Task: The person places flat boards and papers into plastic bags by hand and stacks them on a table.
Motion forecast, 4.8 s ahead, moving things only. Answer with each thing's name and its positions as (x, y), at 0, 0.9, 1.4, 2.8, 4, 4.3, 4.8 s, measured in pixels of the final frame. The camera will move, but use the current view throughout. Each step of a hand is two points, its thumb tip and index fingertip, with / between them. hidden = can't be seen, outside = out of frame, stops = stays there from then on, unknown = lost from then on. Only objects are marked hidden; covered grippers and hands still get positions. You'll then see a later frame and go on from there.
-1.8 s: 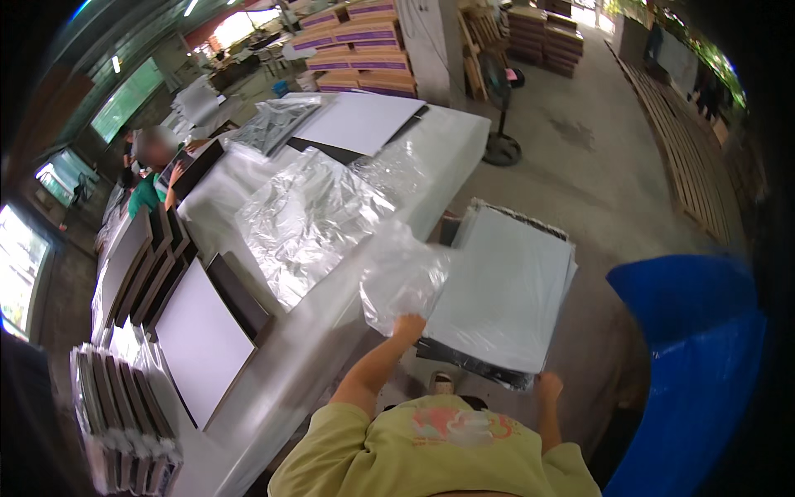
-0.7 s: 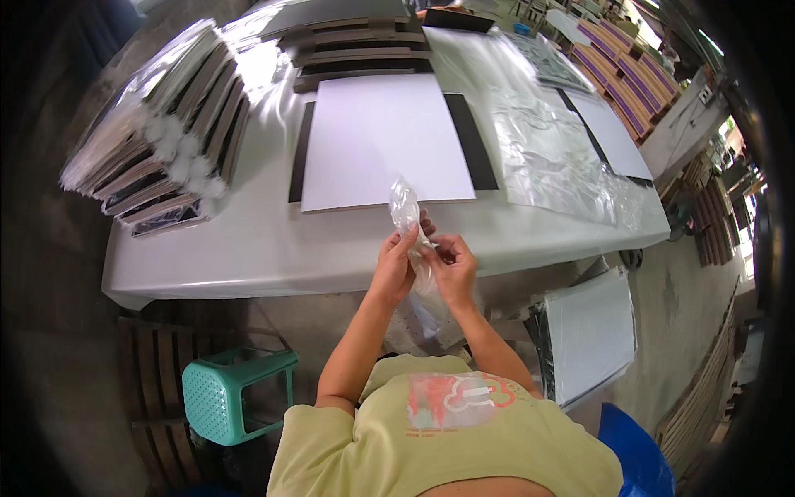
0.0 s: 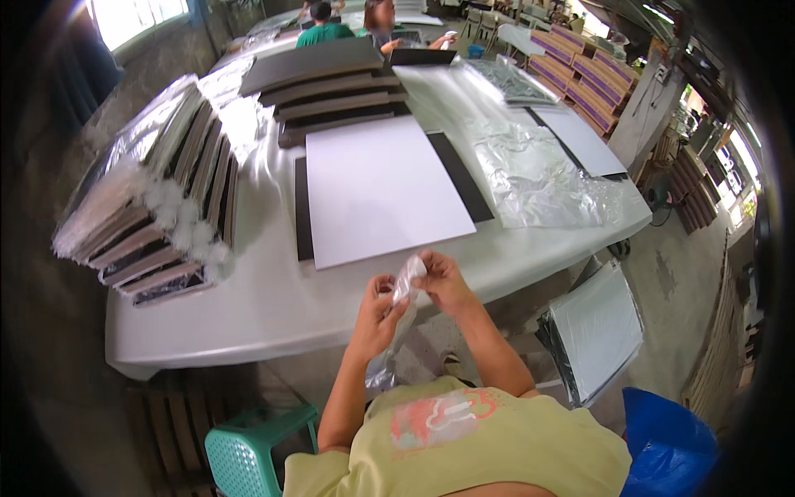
bunch of clear plastic bags: (400, 298) (394, 287) (392, 303) (314, 344) (366, 359) (225, 373) (344, 357)
clear plastic bag: hidden hidden hidden (389, 344) (495, 319) (336, 348) (441, 274)
left hand: (404, 301)/(406, 295) (400, 281)/(399, 274) (384, 272)/(386, 266) (386, 331)/(376, 313) (292, 313)/(295, 280) (217, 311)/(218, 279) (289, 315)/(308, 279)
right hand: (410, 280)/(414, 269) (416, 269)/(415, 241) (404, 265)/(411, 267) (393, 292)/(393, 282) (479, 412)/(435, 399) (461, 406)/(420, 387) (488, 309)/(468, 285)

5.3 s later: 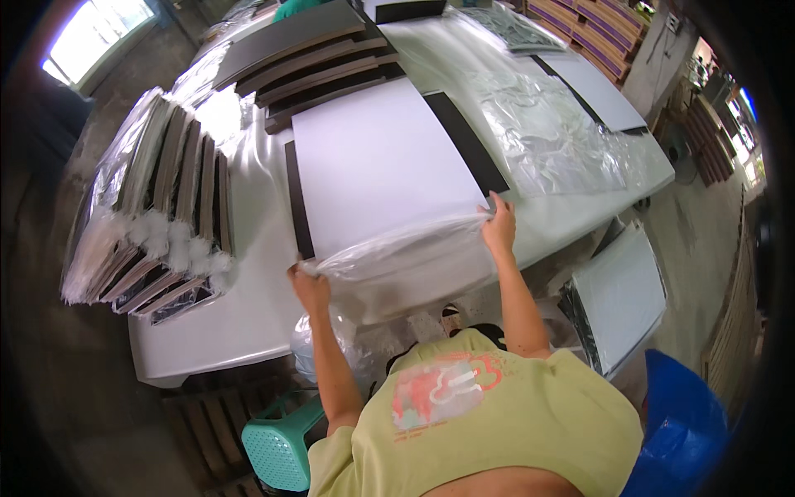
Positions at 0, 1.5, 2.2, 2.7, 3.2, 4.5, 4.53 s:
bunch of clear plastic bags: (329, 348) (340, 352) (349, 371) (341, 374) (337, 374) (299, 390) (297, 389)
white and black flat board: (383, 168) (400, 217) (409, 249) (411, 264) (412, 267) (402, 329) (401, 324)
clear plastic bag: (404, 261) (426, 285) (427, 313) (430, 337) (420, 334) (412, 338) (411, 335)
left hand: (314, 277)/(303, 255) (335, 320)/(332, 308) (343, 333)/(341, 312) (347, 366)/(343, 349) (344, 351)/(338, 340) (285, 349)/(289, 345) (283, 348)/(286, 344)
right hand: (481, 211)/(487, 196) (493, 249)/(491, 235) (507, 269)/(507, 261) (514, 293)/(510, 283) (502, 295)/(505, 284) (538, 312)/(543, 303) (541, 311)/(545, 302)

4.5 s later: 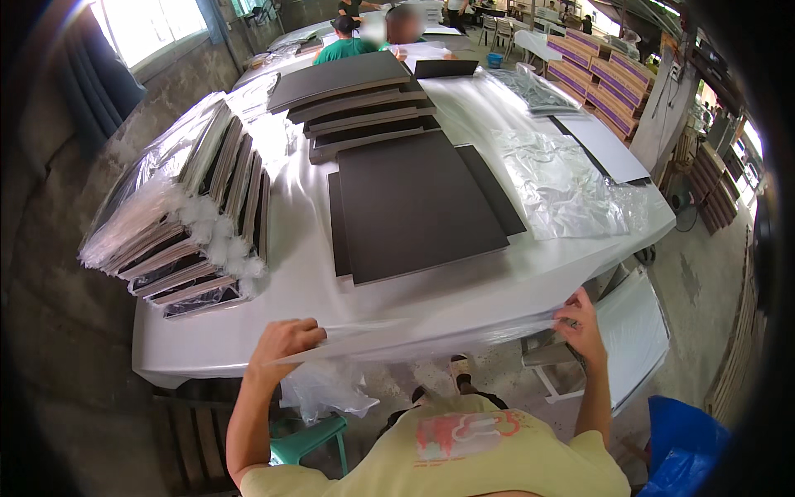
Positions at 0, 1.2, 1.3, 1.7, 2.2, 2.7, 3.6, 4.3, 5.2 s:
bunch of clear plastic bags: (323, 389) (684, 295) (699, 288) (682, 254) (669, 239) (699, 242) (623, 260) (514, 333) (454, 351)
white and black flat board: (435, 328) hidden hidden (738, 244) (745, 257) (737, 270) (682, 316) (626, 335) (620, 352)
clear plastic bag: (441, 342) hidden hidden (739, 256) (745, 261) (736, 273) (682, 316) (626, 335) (620, 352)
left hand: (315, 346)/(319, 343) (679, 272)/(689, 264) (693, 262)/(699, 256) (679, 213)/(680, 203) (669, 202)/(672, 190) (713, 191)/(711, 190) (608, 289)/(610, 290) (495, 354)/(489, 346) (442, 322)/(444, 319)
right hand: (555, 328)/(559, 318) (638, 288)/(650, 255) (641, 292)/(646, 269) (683, 317)/(687, 303) (727, 337)/(734, 327) (737, 349)/(742, 347) (642, 416)/(645, 415) (604, 411)/(606, 411) (467, 315)/(470, 316)

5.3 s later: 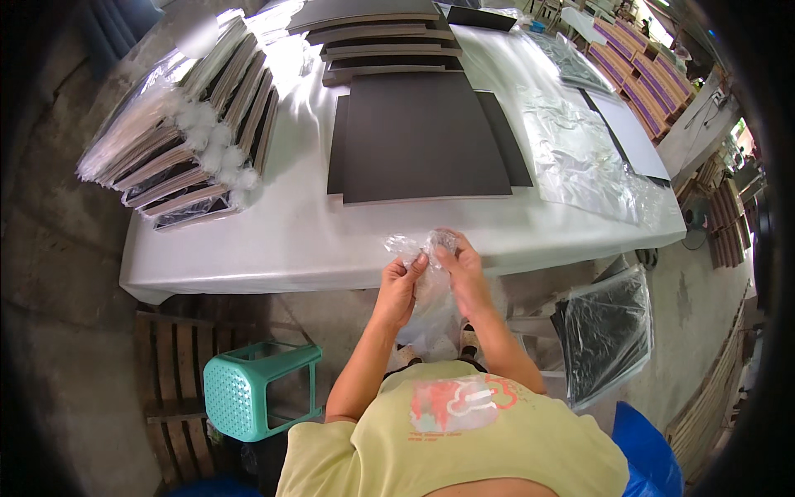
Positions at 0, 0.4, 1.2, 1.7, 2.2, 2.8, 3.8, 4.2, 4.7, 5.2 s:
bunch of clear plastic bags: (431, 292) (363, 301) (400, 262) (412, 263) (416, 266) (339, 307) (228, 290) (346, 322) (367, 319) (357, 304)
clear plastic bag: hidden hidden hidden hidden hidden (392, 279) (370, 297) (466, 262) (406, 248) (427, 228)
left hand: (417, 253)/(423, 253) (272, 268)/(272, 265) (403, 223)/(401, 221) (428, 230)/(413, 206) (423, 224)/(414, 213) (269, 232)/(267, 215) (269, 265)/(296, 233) (325, 265)/(340, 254) (264, 250)/(287, 214) (337, 222)/(322, 203)
right hand: (448, 241)/(449, 244) (487, 220)/(495, 213) (429, 209)/(434, 185) (432, 215)/(442, 183) (444, 211)/(450, 217) (531, 317)/(515, 315) (589, 263)/(558, 239) (636, 261)/(618, 219) (578, 286)/(542, 255) (508, 207)/(517, 188)

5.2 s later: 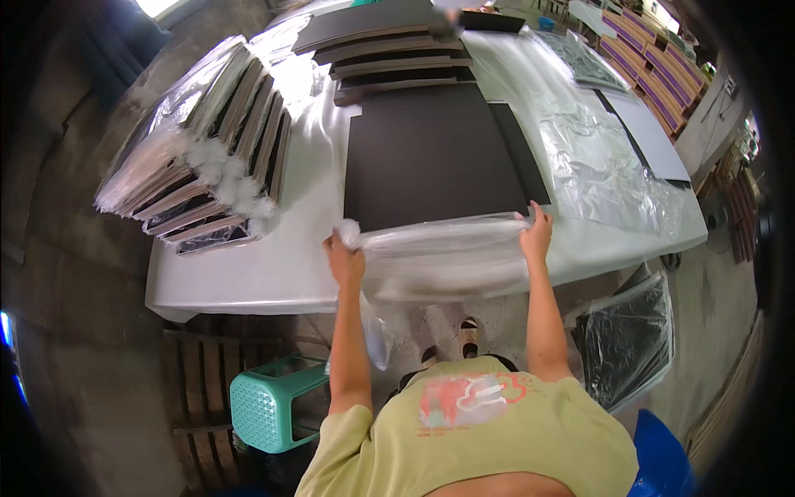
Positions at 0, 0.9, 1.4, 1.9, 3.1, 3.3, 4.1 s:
bunch of clear plastic bags: (375, 329) (362, 341) (359, 334) (363, 350) (349, 335) (359, 337) (354, 347)
white and black flat board: (432, 162) (436, 192) (437, 215) (438, 237) (450, 272) (447, 263) (446, 309)
clear plastic bag: (441, 252) (445, 285) (458, 307) (461, 334) (461, 338) (458, 330) (444, 323)
left hand: (352, 250)/(336, 232) (354, 289)/(350, 284) (370, 324)/(366, 312) (365, 353)/(368, 339) (369, 330)/(360, 318) (376, 330)/(362, 308) (344, 322)/(349, 313)
right hand: (522, 226)/(530, 206) (532, 268)/(535, 262) (550, 286)/(550, 274) (543, 310)/(545, 303) (550, 295)/(552, 287) (541, 297)/(544, 291) (530, 312)/(538, 304)

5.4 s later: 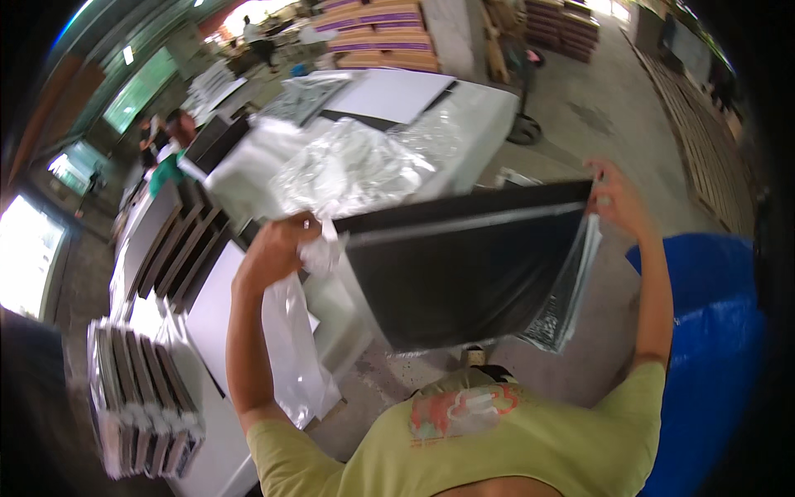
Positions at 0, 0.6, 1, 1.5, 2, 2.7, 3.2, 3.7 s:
bunch of clear plastic bags: (302, 342) (445, 204) (411, 241) (405, 340) (323, 412) (278, 432) (269, 438) (294, 441)
white and black flat board: (466, 267) (568, 195) (530, 251) (520, 252) (485, 304) stops
clear plastic bag: (466, 280) (568, 195) (530, 251) (520, 252) (485, 304) stops
left hand: (304, 252)/(318, 239) (444, 173)/(447, 175) (446, 292)/(446, 288) (370, 302)/(389, 287) (297, 396)/(301, 388) (273, 415)/(280, 409) (247, 429)/(256, 415) (268, 496)/(272, 496)
right hand: (597, 211)/(600, 201) (654, 240)/(653, 222) (568, 338)/(567, 336) (498, 325)/(496, 317) (298, 379)/(301, 378) (266, 408)/(246, 391) (254, 419)/(252, 412) (309, 332)/(303, 321)

